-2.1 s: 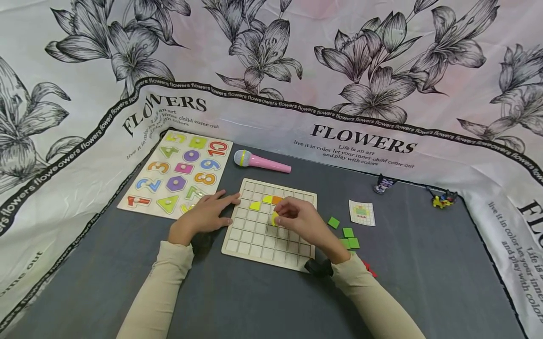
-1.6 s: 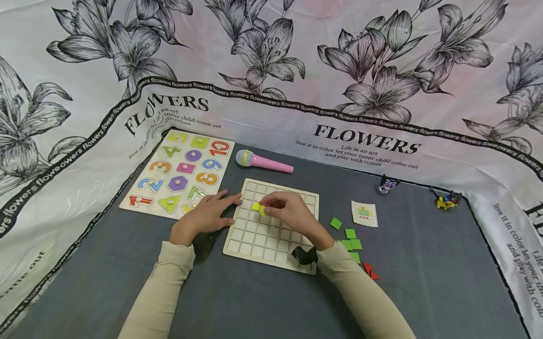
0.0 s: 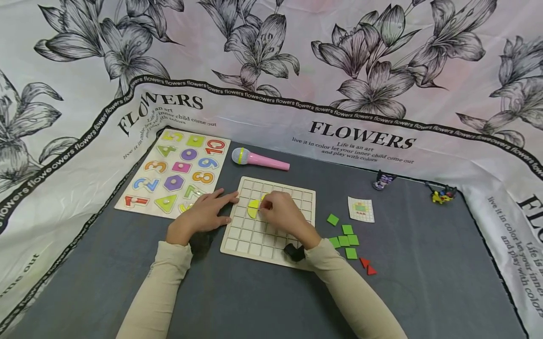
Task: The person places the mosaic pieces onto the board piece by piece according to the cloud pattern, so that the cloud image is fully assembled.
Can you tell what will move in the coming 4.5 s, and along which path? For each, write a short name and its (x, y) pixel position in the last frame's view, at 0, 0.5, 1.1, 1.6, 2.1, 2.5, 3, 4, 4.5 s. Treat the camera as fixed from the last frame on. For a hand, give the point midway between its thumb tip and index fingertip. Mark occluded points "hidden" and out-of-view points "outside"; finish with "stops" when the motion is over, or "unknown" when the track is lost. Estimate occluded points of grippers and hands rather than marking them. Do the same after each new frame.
green square mosaic piece: (333, 219) (333, 219) (333, 218) (333, 218) (321, 213) (306, 210) (285, 204) (264, 205) (263, 205)
right hand: (265, 210) (288, 208) (324, 209) (333, 216) (325, 210) (312, 208) (292, 203) (271, 203) (271, 204)

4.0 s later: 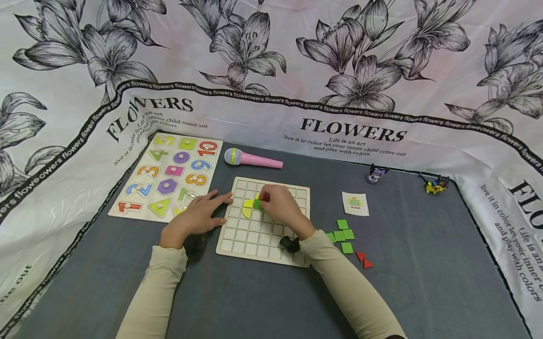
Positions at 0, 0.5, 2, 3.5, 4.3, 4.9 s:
green square mosaic piece: (343, 224) (343, 224) hidden (313, 214) (274, 207) (269, 206)
right hand: (265, 202) (265, 203) (336, 216) (318, 212) (280, 204) (274, 203)

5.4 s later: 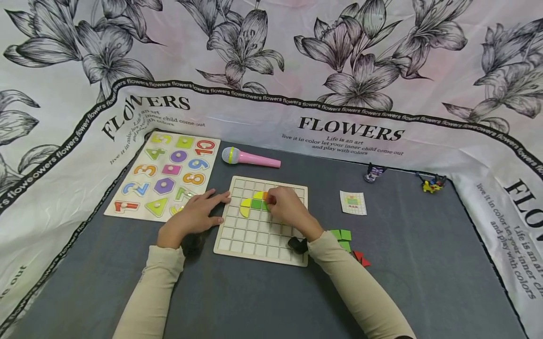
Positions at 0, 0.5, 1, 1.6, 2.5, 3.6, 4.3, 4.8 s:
green square mosaic piece: (345, 234) (345, 234) (345, 234) (345, 234) (348, 234) (309, 216) (278, 206) (276, 207)
right hand: (272, 205) (289, 206) (314, 211) (342, 221) (350, 234) (315, 214) (286, 205) (284, 205)

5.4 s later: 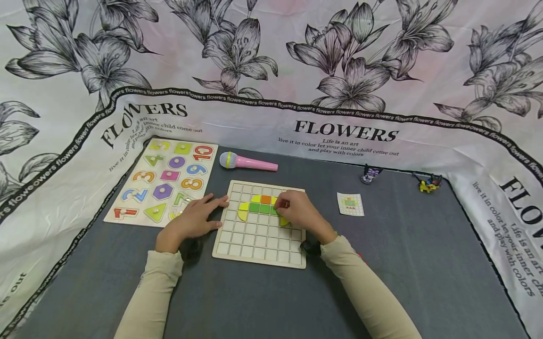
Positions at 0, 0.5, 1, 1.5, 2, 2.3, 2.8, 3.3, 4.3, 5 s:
green square mosaic piece: (324, 239) (324, 239) (324, 239) (325, 237) (312, 227) (296, 220) (265, 214) (253, 216) stops
right hand: (281, 210) (301, 214) (319, 231) (326, 238) (319, 225) (305, 217) (274, 212) (259, 212) (294, 208) (339, 230)

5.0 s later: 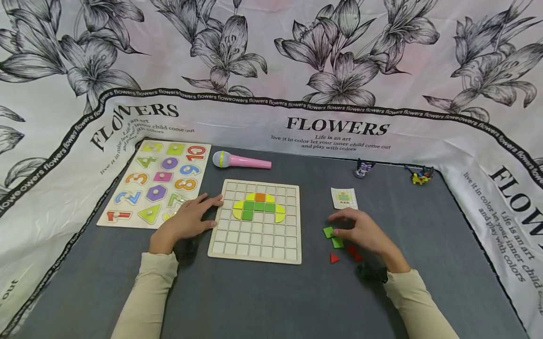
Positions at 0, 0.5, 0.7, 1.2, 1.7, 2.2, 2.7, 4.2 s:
green square mosaic piece: (328, 232) (329, 231) (326, 230) (307, 224) (280, 219) (260, 216) stops
right hand: (333, 226) (334, 230) (333, 228) (314, 221) (288, 217) (269, 214) (264, 214) (321, 218)

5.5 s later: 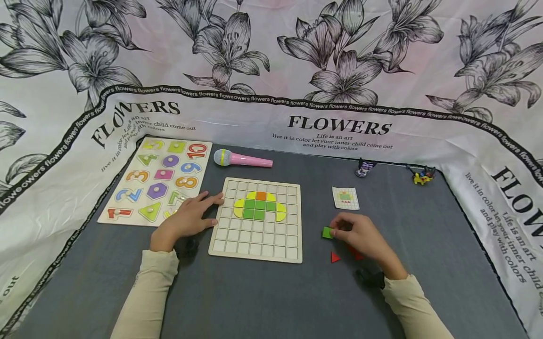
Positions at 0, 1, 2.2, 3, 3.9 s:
green square mosaic piece: (327, 233) (279, 217) (270, 215) stops
red triangle mosaic piece: (334, 257) (334, 257) (334, 257) (334, 257) (314, 249)
right hand: (334, 230) (287, 214) (283, 216) (328, 243) (320, 245)

